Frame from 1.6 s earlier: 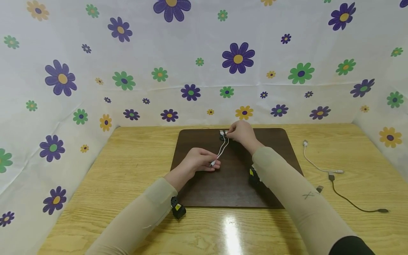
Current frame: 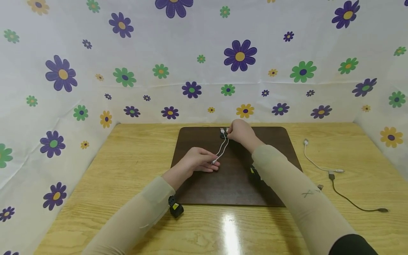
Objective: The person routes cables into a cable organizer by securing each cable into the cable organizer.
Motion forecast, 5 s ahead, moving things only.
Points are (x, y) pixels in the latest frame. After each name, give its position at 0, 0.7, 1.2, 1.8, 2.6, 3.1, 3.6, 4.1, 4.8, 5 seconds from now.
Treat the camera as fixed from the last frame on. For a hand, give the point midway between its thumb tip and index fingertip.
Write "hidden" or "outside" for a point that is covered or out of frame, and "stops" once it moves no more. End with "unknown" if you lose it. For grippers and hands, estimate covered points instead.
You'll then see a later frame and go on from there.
left hand: (211, 156) (205, 158) (200, 158) (196, 158) (212, 160) (221, 163) (229, 165) (238, 169) (253, 171) (257, 173)
right hand: (221, 135) (223, 133) (226, 134) (227, 139) (234, 153) (244, 161) (250, 167) (262, 170) (277, 174) (282, 175)

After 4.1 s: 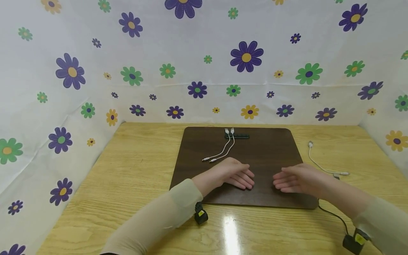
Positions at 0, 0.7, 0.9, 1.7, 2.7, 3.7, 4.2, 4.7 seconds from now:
short black USB cable: (333, 214) (333, 214) (333, 214) (333, 214) (333, 214) (333, 214) (333, 214) (350, 211)
left hand: (243, 169) (257, 172) (262, 173) (279, 179) (300, 185) (298, 184) (303, 187) (303, 191)
right hand: (266, 171) (282, 175) (287, 176) (314, 183) (333, 202) (330, 208) (327, 211) (324, 214)

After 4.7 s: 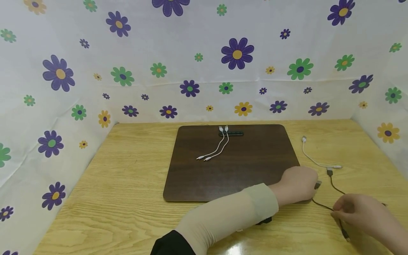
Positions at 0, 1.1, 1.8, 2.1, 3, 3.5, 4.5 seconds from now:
short black USB cable: (328, 207) (329, 208) (331, 203) (330, 201) (327, 197) (323, 195) (308, 188)
right hand: (318, 208) (318, 207) (318, 203) (318, 199) (314, 196) (311, 192) (295, 187)

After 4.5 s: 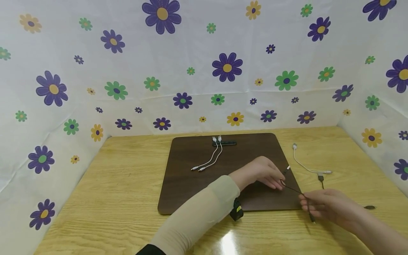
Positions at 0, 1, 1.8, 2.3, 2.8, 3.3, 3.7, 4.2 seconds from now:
short black USB cable: (300, 193) (286, 189) (271, 178) (264, 175) (258, 172) (253, 169) (249, 166) (244, 165)
left hand: (273, 176) (262, 171) (249, 162) (243, 160) (238, 158) (234, 155) (229, 152) (226, 150)
right hand: (288, 193) (274, 190) (260, 179) (254, 176) (249, 173) (244, 170) (239, 167) (235, 166)

